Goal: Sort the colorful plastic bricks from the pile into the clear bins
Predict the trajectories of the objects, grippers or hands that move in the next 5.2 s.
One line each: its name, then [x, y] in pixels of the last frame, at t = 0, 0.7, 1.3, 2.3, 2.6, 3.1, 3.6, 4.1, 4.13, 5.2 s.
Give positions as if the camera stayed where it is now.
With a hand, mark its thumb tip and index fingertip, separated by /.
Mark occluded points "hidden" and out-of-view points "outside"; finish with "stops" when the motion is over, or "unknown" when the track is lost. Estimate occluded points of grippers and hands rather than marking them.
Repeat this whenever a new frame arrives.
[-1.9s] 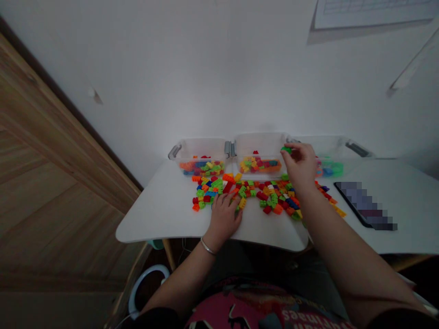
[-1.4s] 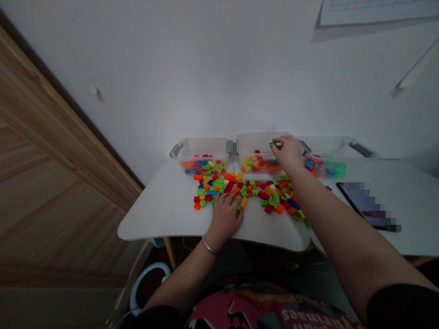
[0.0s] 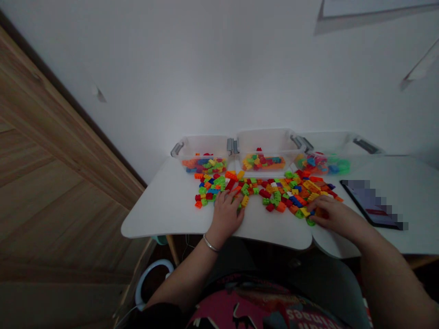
small lime green brick: hidden hidden hidden [204, 165] [199, 144] hidden hidden hidden hidden hidden
lime green brick: [311, 221] [311, 219] [276, 198] [266, 204] [265, 204] [265, 205] [263, 204] stops
left hand: [242, 209]/[243, 197] [242, 209]/[244, 197] [244, 207]/[247, 197] [207, 166]/[204, 165] [201, 147]/[199, 146] [216, 153]/[214, 156] [222, 167]/[221, 157] [243, 207]/[238, 190] [243, 207]/[238, 190] [242, 207]/[240, 193]
right hand: [310, 216]/[308, 213] [312, 221]/[309, 219] [279, 202]/[280, 197] [262, 206]/[261, 201] [262, 206]/[261, 201] [262, 207]/[259, 202] [261, 207]/[259, 202] [262, 206]/[260, 198] [262, 206]/[261, 197] [262, 205]/[260, 200]

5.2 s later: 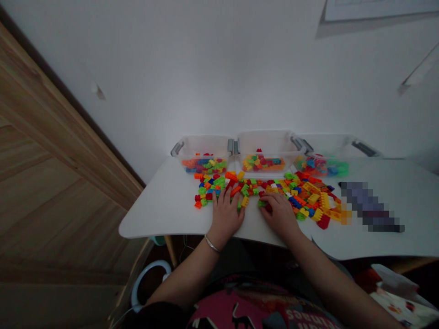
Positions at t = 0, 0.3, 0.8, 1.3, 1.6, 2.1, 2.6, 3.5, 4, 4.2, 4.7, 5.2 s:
lime green brick: [262, 204] [274, 190] [279, 134] hidden hidden hidden hidden hidden hidden hidden hidden hidden
red brick: hidden hidden hidden hidden hidden hidden hidden [264, 192] [267, 186] [280, 175] [289, 130] [274, 142]
right hand: [262, 205]/[260, 201] [273, 193]/[276, 186] [277, 137]/[280, 131] [271, 145]/[273, 139] [274, 143]/[275, 135] [260, 196]/[258, 187] [263, 199]/[265, 189] [262, 195]/[264, 191] [268, 189]/[269, 184] [279, 180]/[281, 174] [287, 135]/[291, 130] [280, 145]/[279, 143]

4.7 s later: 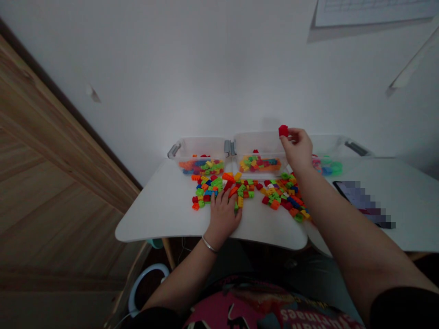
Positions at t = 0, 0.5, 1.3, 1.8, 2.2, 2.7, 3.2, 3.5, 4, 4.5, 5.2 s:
red brick: [283, 132] [270, 143] hidden hidden hidden hidden hidden hidden hidden hidden hidden
small yellow brick: hidden hidden hidden hidden hidden [242, 204] [225, 179] [192, 151] [216, 151] hidden hidden
left hand: [240, 208]/[237, 195] [240, 208]/[237, 195] [239, 208]/[237, 195] [239, 208]/[237, 195] [240, 208]/[238, 194] [248, 204]/[248, 199] [223, 180]/[223, 179] [192, 152]/[190, 152] [215, 151]/[213, 150] [216, 155]/[217, 149] [245, 204]/[248, 196]
right hand: [281, 136]/[286, 132] [275, 146]/[275, 144] [263, 180]/[265, 177] [260, 194]/[262, 190] [260, 192]/[259, 191] [252, 201]/[250, 200] [256, 200]/[253, 194] [257, 199]/[254, 194] [258, 199]/[255, 194] [253, 200]/[248, 189] [256, 200]/[251, 191]

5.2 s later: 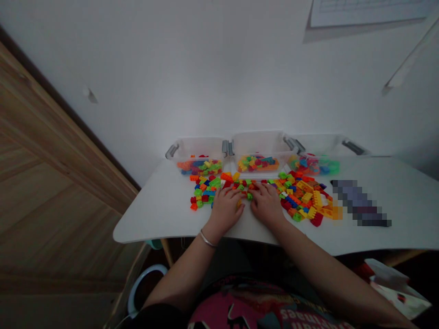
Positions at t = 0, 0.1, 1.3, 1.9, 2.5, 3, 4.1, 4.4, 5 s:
small golden yellow brick: hidden hidden [235, 186] [195, 142] hidden hidden hidden hidden hidden
lime green brick: hidden hidden hidden hidden hidden hidden [253, 192] [271, 152] [268, 141]
left hand: [243, 204]/[246, 196] [243, 206]/[247, 197] [233, 187]/[232, 187] [195, 144]/[194, 144] [207, 151]/[205, 151] [216, 169]/[217, 160] [237, 208]/[238, 196] stops
right hand: [254, 199]/[249, 191] [254, 199]/[250, 191] [249, 201]/[248, 193] [250, 202]/[248, 194] [250, 201]/[248, 195] [251, 201]/[250, 194] [254, 195]/[254, 190] [270, 158]/[273, 152] [269, 143]/[271, 140]

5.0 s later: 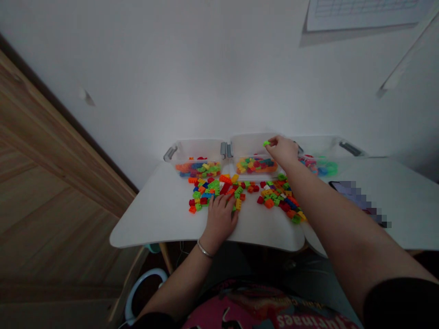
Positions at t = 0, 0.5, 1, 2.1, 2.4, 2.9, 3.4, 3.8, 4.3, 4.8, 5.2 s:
orange brick: hidden hidden hidden hidden hidden [278, 183] [277, 140] [270, 145] hidden hidden hidden
right hand: [267, 145]/[270, 143] [270, 143]/[272, 137] [261, 195]/[262, 188] [267, 204]/[264, 196] [268, 204]/[260, 199] [276, 185]/[276, 179] [276, 144]/[278, 144] [270, 147]/[270, 146] [274, 148]/[276, 140] [258, 196]/[253, 191] [257, 203]/[251, 197]

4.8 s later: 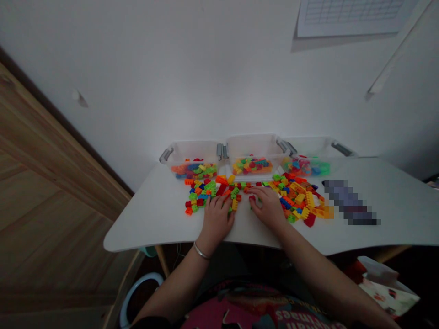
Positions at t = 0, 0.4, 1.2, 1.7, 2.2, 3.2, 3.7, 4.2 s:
lime green brick: [253, 206] [253, 206] [251, 205] [252, 204] [285, 144] [262, 147] hidden hidden
right hand: [253, 197]/[248, 191] [252, 204]/[247, 198] [251, 208]/[245, 201] [252, 205]/[249, 203] [279, 148]/[286, 144] [267, 144]/[267, 136] [268, 146]/[270, 133] [256, 196]/[255, 190]

